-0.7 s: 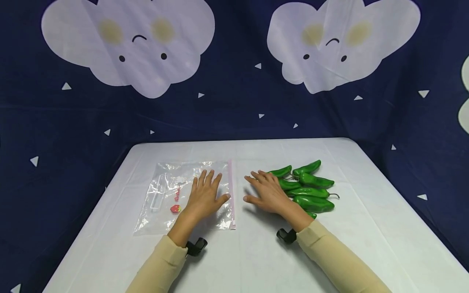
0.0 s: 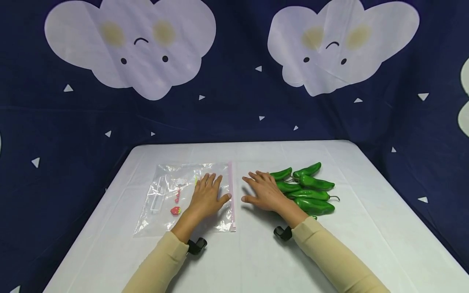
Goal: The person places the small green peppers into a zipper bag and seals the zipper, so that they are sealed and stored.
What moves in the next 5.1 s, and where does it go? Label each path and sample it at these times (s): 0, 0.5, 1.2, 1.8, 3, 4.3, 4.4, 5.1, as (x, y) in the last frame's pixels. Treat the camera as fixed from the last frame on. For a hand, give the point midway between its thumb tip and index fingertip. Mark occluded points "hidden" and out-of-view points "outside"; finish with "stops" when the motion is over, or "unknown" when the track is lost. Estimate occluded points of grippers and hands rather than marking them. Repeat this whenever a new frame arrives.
right hand: (243, 188) (241, 187) (239, 189) (239, 190) (239, 192) (232, 194) stops

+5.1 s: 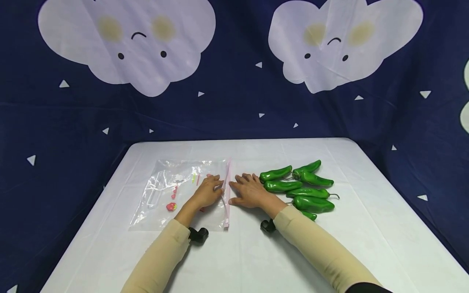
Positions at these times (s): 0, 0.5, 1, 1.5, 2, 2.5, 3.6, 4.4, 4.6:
left hand: (224, 187) (223, 189) (224, 190) (223, 189) (222, 188) (220, 187) (217, 184) (214, 182) (213, 181)

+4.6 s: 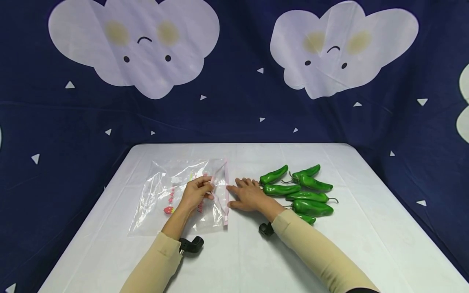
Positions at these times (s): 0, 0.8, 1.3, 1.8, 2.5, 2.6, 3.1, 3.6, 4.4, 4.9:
left hand: (214, 183) (210, 180) (208, 180) (206, 178) (204, 179) (204, 179) (201, 179) (200, 179) (203, 181) (207, 181)

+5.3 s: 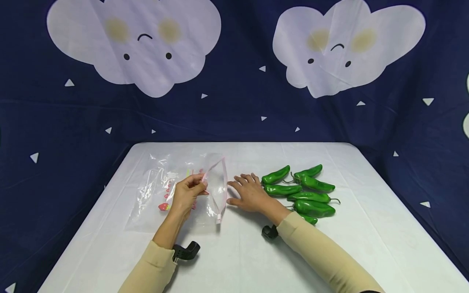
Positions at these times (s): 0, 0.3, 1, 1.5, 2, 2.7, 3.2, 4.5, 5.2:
small green pepper: (309, 219) (309, 219) (309, 219) (309, 219) (309, 219) (309, 219) (293, 215) (294, 217) (286, 207)
left hand: (207, 180) (206, 179) (204, 175) (202, 172) (201, 171) (200, 168) stops
right hand: (228, 192) (232, 191) (247, 197) (268, 203) (288, 207) (294, 214) (299, 217) (300, 219) (293, 208)

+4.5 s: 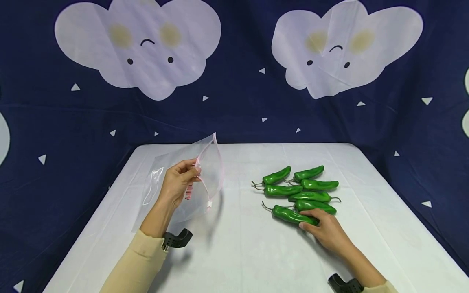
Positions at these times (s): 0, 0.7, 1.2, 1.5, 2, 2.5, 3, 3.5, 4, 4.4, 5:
clear zipper bag with pink seal: (182, 185) (182, 184) (183, 183) (184, 183) (186, 183) (187, 183) (188, 183) (189, 182) stops
small green pepper: (294, 216) (286, 206) (277, 190) (272, 183) (265, 175) (255, 172) (246, 169) (238, 170) (230, 170) (224, 171) (219, 173)
left hand: (200, 165) (200, 164) (201, 164) (202, 164) (203, 164) (205, 164) (207, 165) (208, 164) stops
right hand: (301, 219) (293, 208) (285, 193) (280, 186) (273, 177) (261, 173) (252, 170) (244, 168) (237, 168) (230, 169) (224, 172)

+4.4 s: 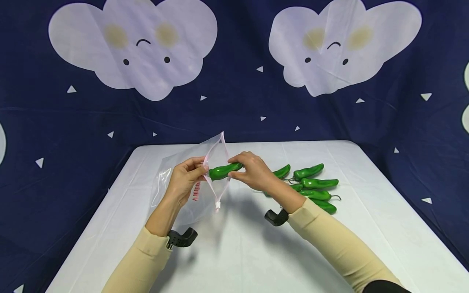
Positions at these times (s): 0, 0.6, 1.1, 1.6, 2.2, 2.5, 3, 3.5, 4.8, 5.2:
small green pepper: (222, 172) (217, 174) (213, 176) (209, 186) (208, 186) (207, 187) (207, 188) (204, 189) (189, 204) (189, 204)
right hand: (229, 169) (222, 172) (218, 174) (223, 169) (248, 170) (261, 177) (281, 185) (299, 192) (321, 204) (321, 207)

